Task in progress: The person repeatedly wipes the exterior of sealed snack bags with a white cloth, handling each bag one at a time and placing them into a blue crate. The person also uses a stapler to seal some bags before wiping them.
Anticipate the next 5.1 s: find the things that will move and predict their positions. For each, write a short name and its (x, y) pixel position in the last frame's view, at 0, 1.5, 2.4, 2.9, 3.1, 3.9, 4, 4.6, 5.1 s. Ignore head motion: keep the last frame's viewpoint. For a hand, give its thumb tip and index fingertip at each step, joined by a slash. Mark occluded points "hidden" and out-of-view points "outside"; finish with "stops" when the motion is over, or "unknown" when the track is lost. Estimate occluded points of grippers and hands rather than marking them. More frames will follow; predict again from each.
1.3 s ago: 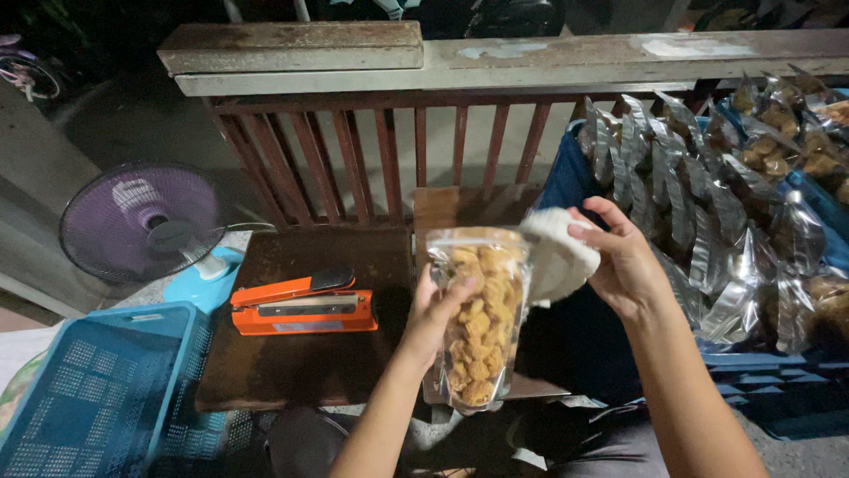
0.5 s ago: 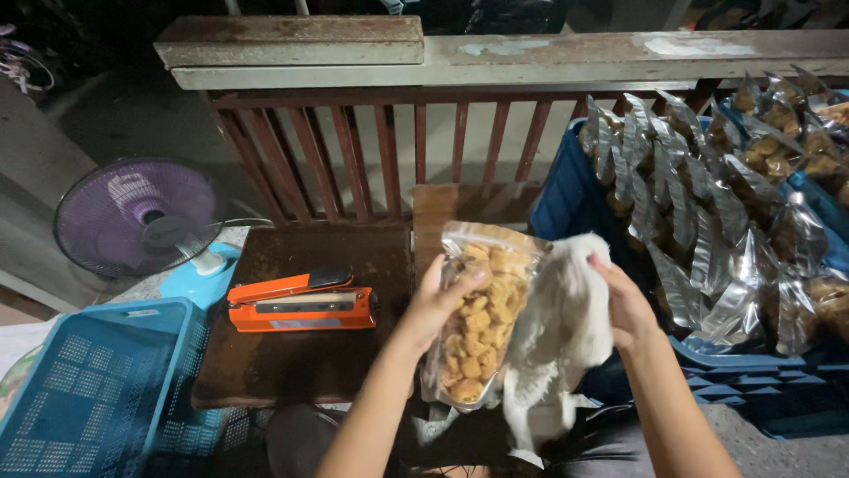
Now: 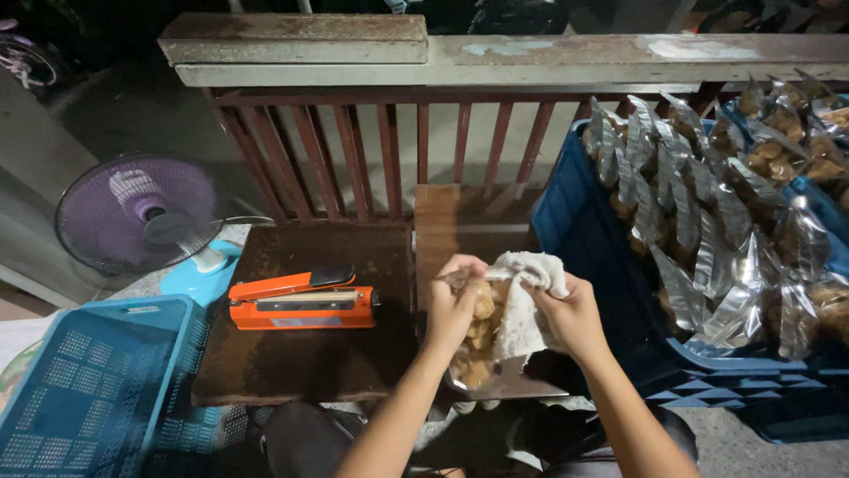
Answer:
white cloth: (525, 303) (520, 335) (530, 352) (518, 347) (528, 354) (523, 325) (528, 333) (538, 350) (510, 352)
clear and foil snack bag: (480, 329) (474, 351) (461, 361) (460, 343) (460, 344) (468, 343) (469, 342) (470, 326) (490, 311)
left hand: (484, 269)/(484, 273) (490, 282)/(491, 272) (483, 282)/(487, 279) (471, 265)/(489, 270) (477, 272)/(489, 275) (479, 278)/(490, 256) (479, 266)/(487, 251) (463, 246)/(464, 256) (466, 236)/(448, 229)
right hand: (523, 284)/(520, 277) (519, 314)/(506, 274) (524, 307)/(500, 288) (519, 310)/(509, 286) (531, 307)/(520, 290) (501, 284)/(498, 270) (506, 288)/(507, 276) (525, 284)/(528, 266) (522, 304)/(498, 298)

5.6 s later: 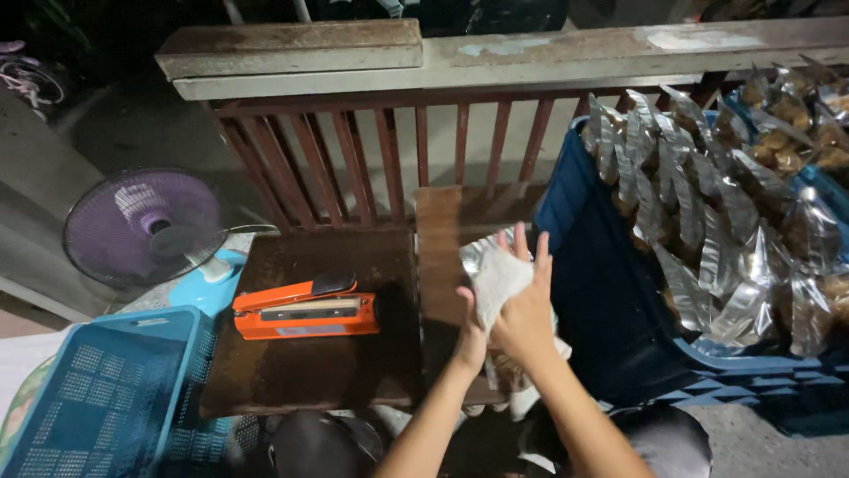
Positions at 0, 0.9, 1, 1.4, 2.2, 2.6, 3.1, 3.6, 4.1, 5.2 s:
white cloth: (504, 292) (518, 270) (518, 310) (510, 295) (490, 364) (489, 322) (521, 367) (513, 364) (506, 365) (592, 345)
clear and foil snack bag: (488, 303) (481, 313) (465, 286) (481, 282) (455, 275) (490, 287) (457, 273) (476, 301) (454, 297) (449, 278)
left hand: (458, 294)/(497, 267) (450, 304)/(486, 275) (434, 293)/(464, 274) (463, 291)/(481, 271) (412, 269)/(440, 255) (451, 297)/(489, 279) (439, 270)/(444, 256) (472, 300)/(452, 266) (459, 291)/(428, 275) (614, 232)/(633, 214)
right hand: (471, 300)/(485, 258) (482, 284)/(481, 236) (471, 311)/(490, 258) (481, 320)/(494, 274) (489, 372)/(483, 341) (462, 295)/(464, 262) (528, 342)/(523, 334) (479, 316)/(485, 302) (484, 330)/(492, 299) (626, 352)/(589, 317)

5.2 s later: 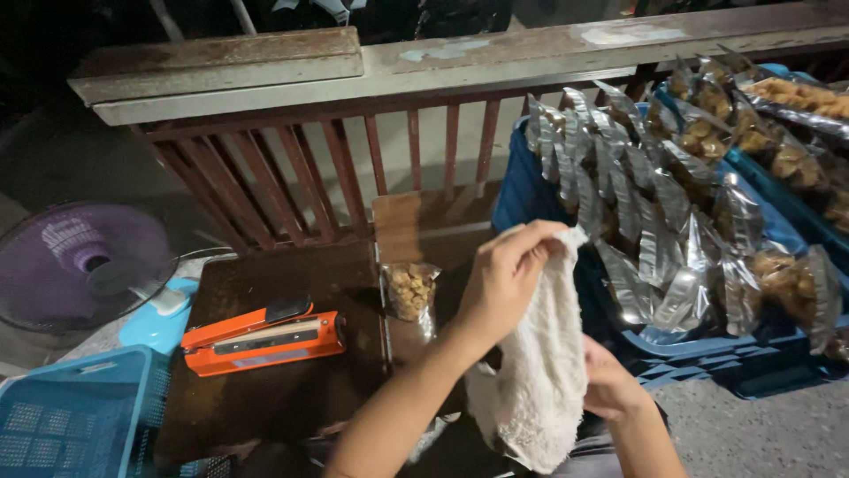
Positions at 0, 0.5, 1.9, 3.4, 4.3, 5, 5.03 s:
white cloth: (537, 358) (726, 418) (511, 359) (474, 396) (496, 340) (467, 377) (465, 377)
clear and foil snack bag: (796, 289) (796, 289) (455, 373) (425, 413) (418, 369) (401, 376) (404, 375)
left hand: (544, 246)/(559, 228) (705, 257)/(731, 237) (469, 304)/(458, 308) (437, 324)/(449, 321) (408, 326)/(412, 318) (398, 311)/(400, 314) (405, 313)/(408, 317)
right hand: (574, 359)/(539, 326) outside/(809, 402) (516, 349)/(509, 316) (474, 364)/(463, 334) (514, 298)/(506, 277) (472, 356)/(452, 333) (469, 357)/(450, 332)

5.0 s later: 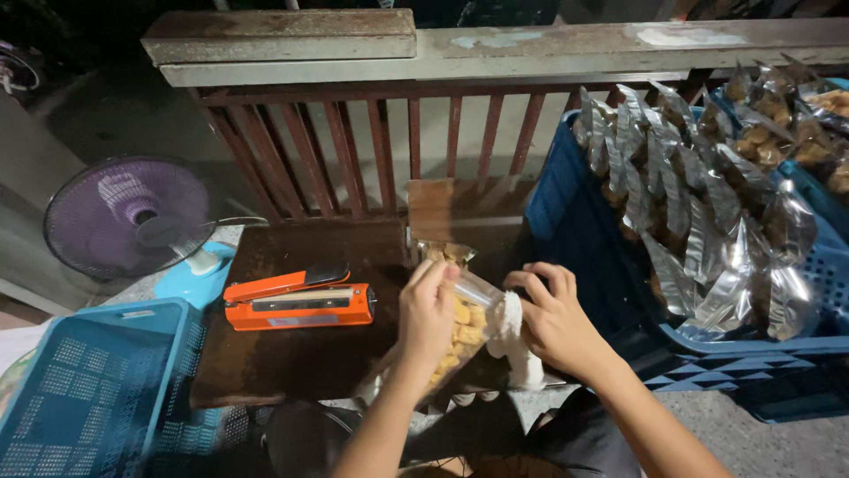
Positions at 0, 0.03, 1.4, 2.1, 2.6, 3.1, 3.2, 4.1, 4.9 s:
white cloth: (515, 340) (514, 340) (516, 299) (514, 270) (495, 357) (503, 308) (512, 283) (509, 362) (517, 345)
clear and foil snack bag: (448, 335) (451, 334) (486, 309) (494, 303) (459, 270) (488, 274) (483, 289) (483, 289) (494, 284)
left hand: (456, 270)/(456, 275) (462, 273)/(463, 278) (470, 288)/(467, 263) (502, 335)/(473, 272) (441, 275)/(435, 246) (450, 287)/(495, 272) (467, 303)/(493, 286) (476, 291)/(467, 273) (483, 280)/(466, 280)
right hand: (521, 322)/(504, 297) (517, 322)/(502, 296) (495, 335)/(490, 299) (494, 297)/(503, 260) (507, 332)/(502, 306) (479, 332)/(480, 314) (482, 316)/(486, 294) (492, 355)/(497, 325) (524, 296)/(522, 294)

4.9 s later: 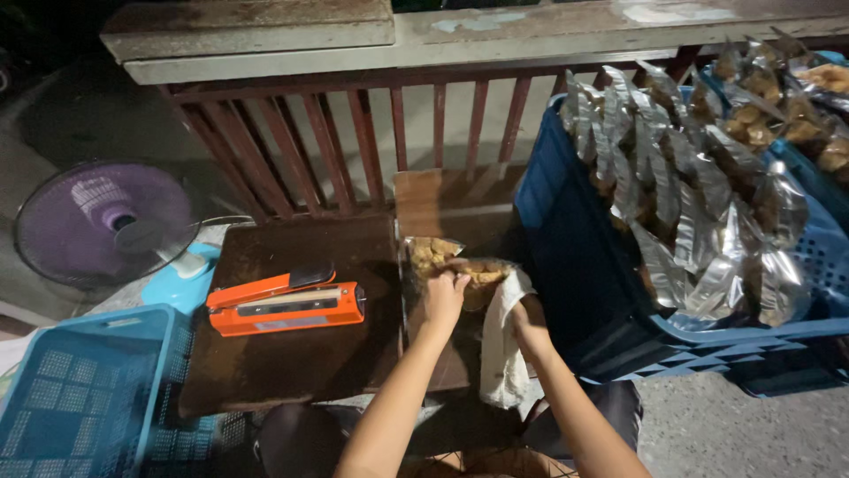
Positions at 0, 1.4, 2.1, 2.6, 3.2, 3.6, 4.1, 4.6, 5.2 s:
white cloth: (505, 343) (824, 330) (613, 345) (591, 367) (582, 326) (598, 395) (588, 397) (573, 386) (559, 380)
clear and foil snack bag: (780, 206) (807, 215) (525, 329) (526, 335) (504, 354) (505, 361) (512, 346) (485, 315) (483, 337)
left hand: (469, 278)/(451, 278) (732, 265)/(742, 182) (543, 254)/(550, 253) (565, 260)/(550, 261) (551, 280)/(543, 270) (530, 296)/(547, 282) (529, 280)/(543, 282) (498, 263)/(513, 266) (509, 287)/(511, 273)
right hand: (511, 293)/(509, 290) outside (632, 295)/(630, 277) (608, 312)/(603, 288) (562, 327)/(574, 289) (575, 314)/(560, 286) (576, 311)/(553, 290) (562, 311)/(545, 294) (531, 313)/(531, 288)

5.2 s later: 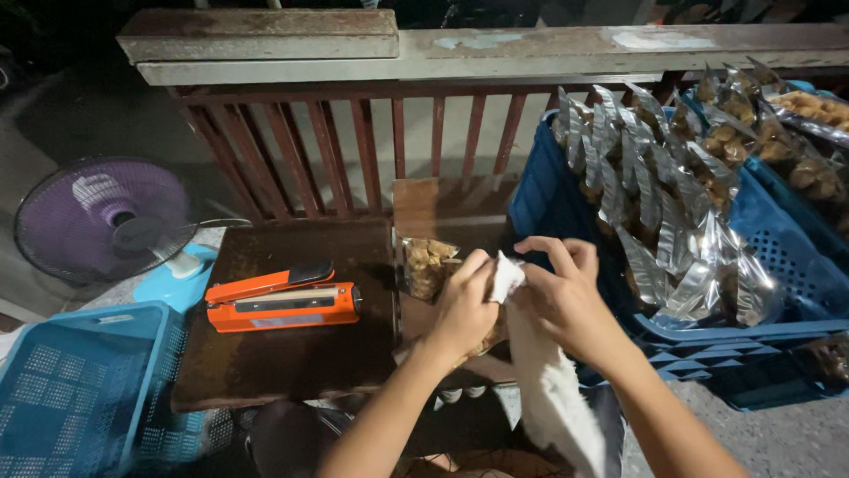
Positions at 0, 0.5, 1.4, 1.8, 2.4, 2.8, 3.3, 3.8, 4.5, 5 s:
white cloth: (544, 365) (519, 346) (536, 341) (489, 311) (523, 324) (528, 342) (488, 348) (495, 279) (496, 371) (513, 375)
clear and foil snack bag: (475, 325) (476, 326) (486, 304) (474, 278) (462, 252) (463, 253) (453, 264) (478, 287) (447, 321) (452, 310)
left hand: (500, 279)/(502, 267) (492, 267)/(494, 268) (442, 221)/(456, 225) (452, 234)/(479, 238) (442, 261)/(466, 246) (454, 270)/(465, 263) (397, 229)/(416, 214) (427, 267)/(483, 243) (452, 294)/(460, 276) (458, 311)/(443, 295)
right hand: (520, 303)/(520, 280) (514, 300)/(513, 275) (513, 299)/(516, 265) (474, 326)/(471, 282) (468, 302)/(481, 256) (477, 317)/(501, 276) (513, 326)/(512, 296) (473, 299)/(483, 249) (470, 347)/(487, 300) (449, 325)/(466, 302)

